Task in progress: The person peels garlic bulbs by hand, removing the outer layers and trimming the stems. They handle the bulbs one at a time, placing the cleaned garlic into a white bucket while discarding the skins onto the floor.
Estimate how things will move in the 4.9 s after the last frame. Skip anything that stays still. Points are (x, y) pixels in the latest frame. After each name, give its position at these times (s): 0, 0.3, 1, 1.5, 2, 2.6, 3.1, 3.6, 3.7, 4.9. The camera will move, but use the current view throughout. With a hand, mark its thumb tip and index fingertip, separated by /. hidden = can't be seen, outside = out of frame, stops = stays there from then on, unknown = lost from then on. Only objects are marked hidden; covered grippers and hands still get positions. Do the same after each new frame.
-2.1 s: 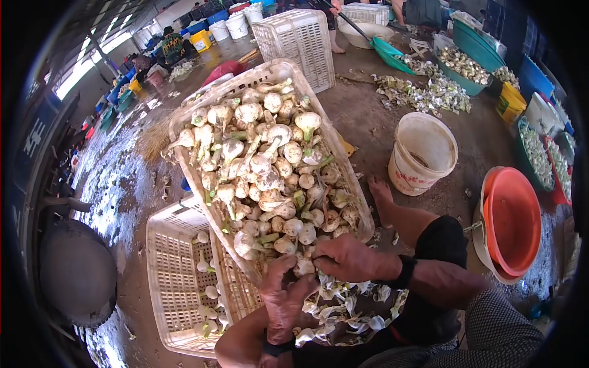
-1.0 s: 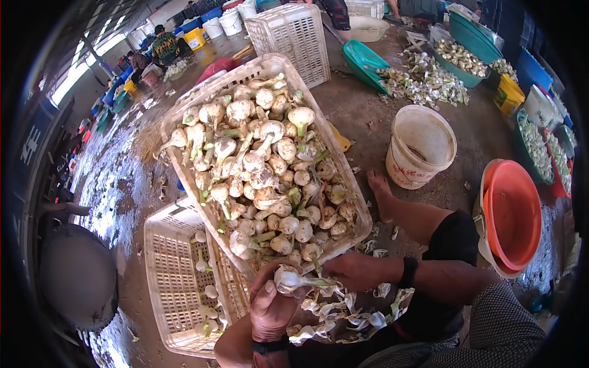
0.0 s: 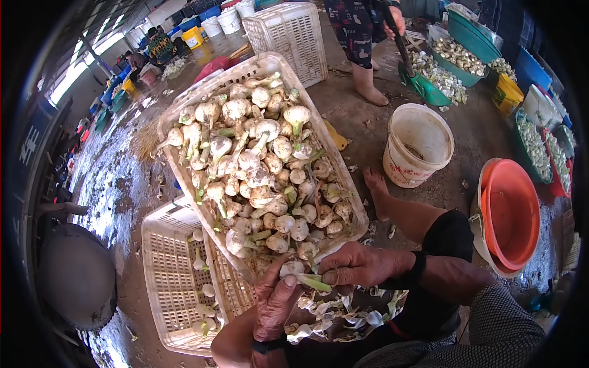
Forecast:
small garlic bulb with green stem: (293, 272) (289, 273) (292, 245) (320, 261) (314, 258) (319, 266) (337, 258) (439, 135) (439, 135) hidden
left hand: (289, 278)/(291, 255) (285, 278)/(288, 254) (311, 277)/(312, 278) (317, 295)/(320, 294) (325, 293)/(323, 290) (321, 290)/(327, 286) (336, 316)/(341, 310) (350, 314)/(344, 298) (348, 313)/(343, 298) (308, 278)/(285, 256)
right hand: (326, 280)/(320, 286) (322, 283)/(317, 278) (318, 278)/(319, 271) (337, 220)/(344, 219) (325, 253)/(317, 242) (321, 254)/(323, 263) (334, 240)/(336, 266) (405, 155)/(390, 166) (388, 171)/(376, 186) (305, 222)/(299, 217)

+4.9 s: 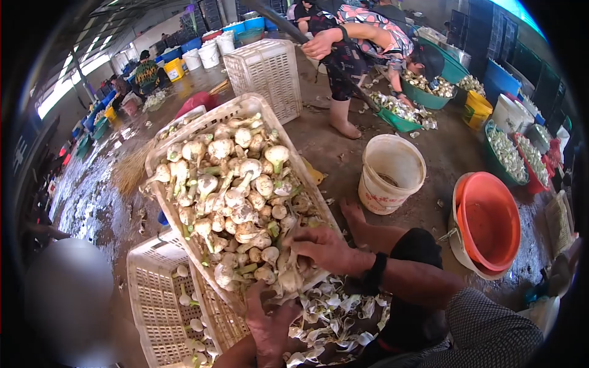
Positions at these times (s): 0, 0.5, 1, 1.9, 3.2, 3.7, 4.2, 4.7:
medium garlic bulb with green stem: (290, 279) (299, 302) (299, 286) (293, 290) (292, 297) (290, 300) (279, 292) (286, 292)
left hand: (298, 304)/(275, 285) (304, 311)/(297, 289) (304, 301)/(288, 282) (296, 303)/(283, 289) (275, 303)/(284, 282) (271, 305)/(285, 284) (277, 300)/(279, 281) (281, 299)/(282, 280)
right hand: (291, 252)/(285, 248) (300, 284)/(299, 285) (314, 289)/(314, 292) (311, 292)/(311, 291) (325, 301)/(321, 299) (327, 302)/(315, 310) (320, 298)/(322, 306) (319, 300)/(325, 312)

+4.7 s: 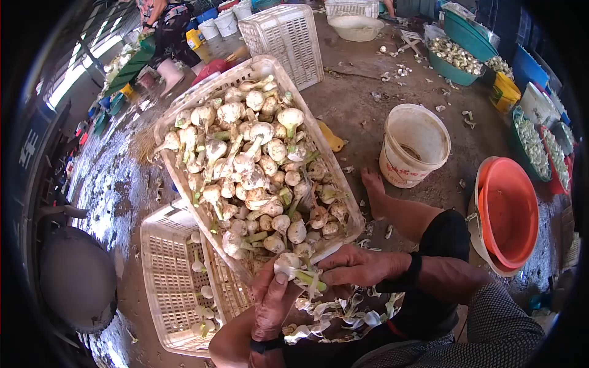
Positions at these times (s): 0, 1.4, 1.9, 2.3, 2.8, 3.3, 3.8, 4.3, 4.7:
medium garlic bulb with green stem: (288, 267) (288, 272) (288, 274) (294, 275) (293, 274) (297, 277) (289, 266) (302, 263) (302, 274)
left hand: (281, 275)/(287, 253) (298, 287)/(283, 262) (294, 302)/(284, 265) (303, 292)/(297, 260) (290, 289)/(290, 257) (276, 277)/(295, 256) (291, 277)/(283, 254) (307, 282)/(293, 257) (315, 288)/(299, 258)
right hand: (322, 279)/(328, 293) (322, 284)/(320, 289) (319, 273)/(318, 295) (321, 266)/(309, 278) (320, 265)/(313, 279) (325, 297)/(329, 299) (323, 268)/(319, 263) (327, 252)/(319, 248) (324, 261)/(316, 254)

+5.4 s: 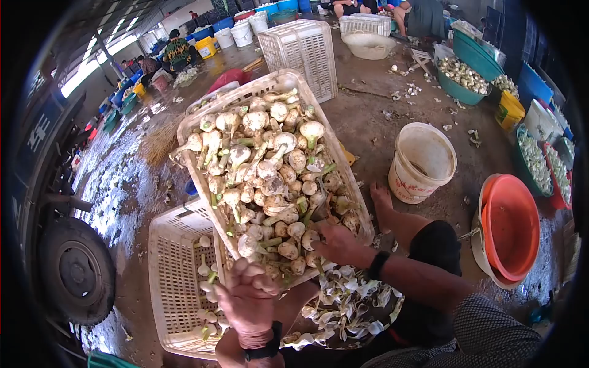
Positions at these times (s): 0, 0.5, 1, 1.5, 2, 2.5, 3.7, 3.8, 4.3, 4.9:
large garlic bulb with thick green stem: hidden (326, 221) (315, 268) (311, 269) (315, 273) (317, 274) (303, 283) (297, 283) (301, 280) (305, 278)
left hand: (207, 285)/(237, 259) (287, 282)/(279, 259) (329, 284)/(308, 260) (325, 283)/(301, 260) (326, 287)/(306, 265) (329, 288)/(308, 263) (307, 308)/(291, 264) (292, 307)/(285, 262) (294, 292)/(300, 258) (298, 287)/(303, 254)
right hand: (313, 246)/(318, 232) (320, 231)/(327, 213) (320, 260)/(317, 250) (326, 265)/(327, 259) (328, 272)/(336, 267) (330, 265)/(333, 261) (351, 298)/(348, 294) (352, 298)/(346, 295) (342, 278)/(341, 283) (344, 283)/(339, 284)

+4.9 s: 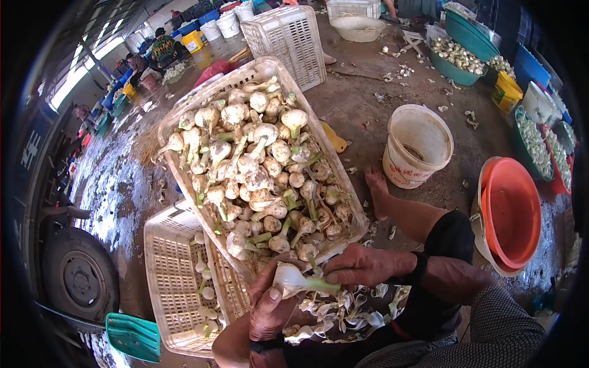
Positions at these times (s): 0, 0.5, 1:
large garlic bulb with thick green stem: (290, 280) (293, 276) (307, 291)
left hand: (279, 291)/(287, 254) (282, 286)/(292, 254) (297, 297)/(309, 262)
right hand: (331, 283)/(328, 283) (329, 278)/(333, 288) (331, 247)/(340, 245)

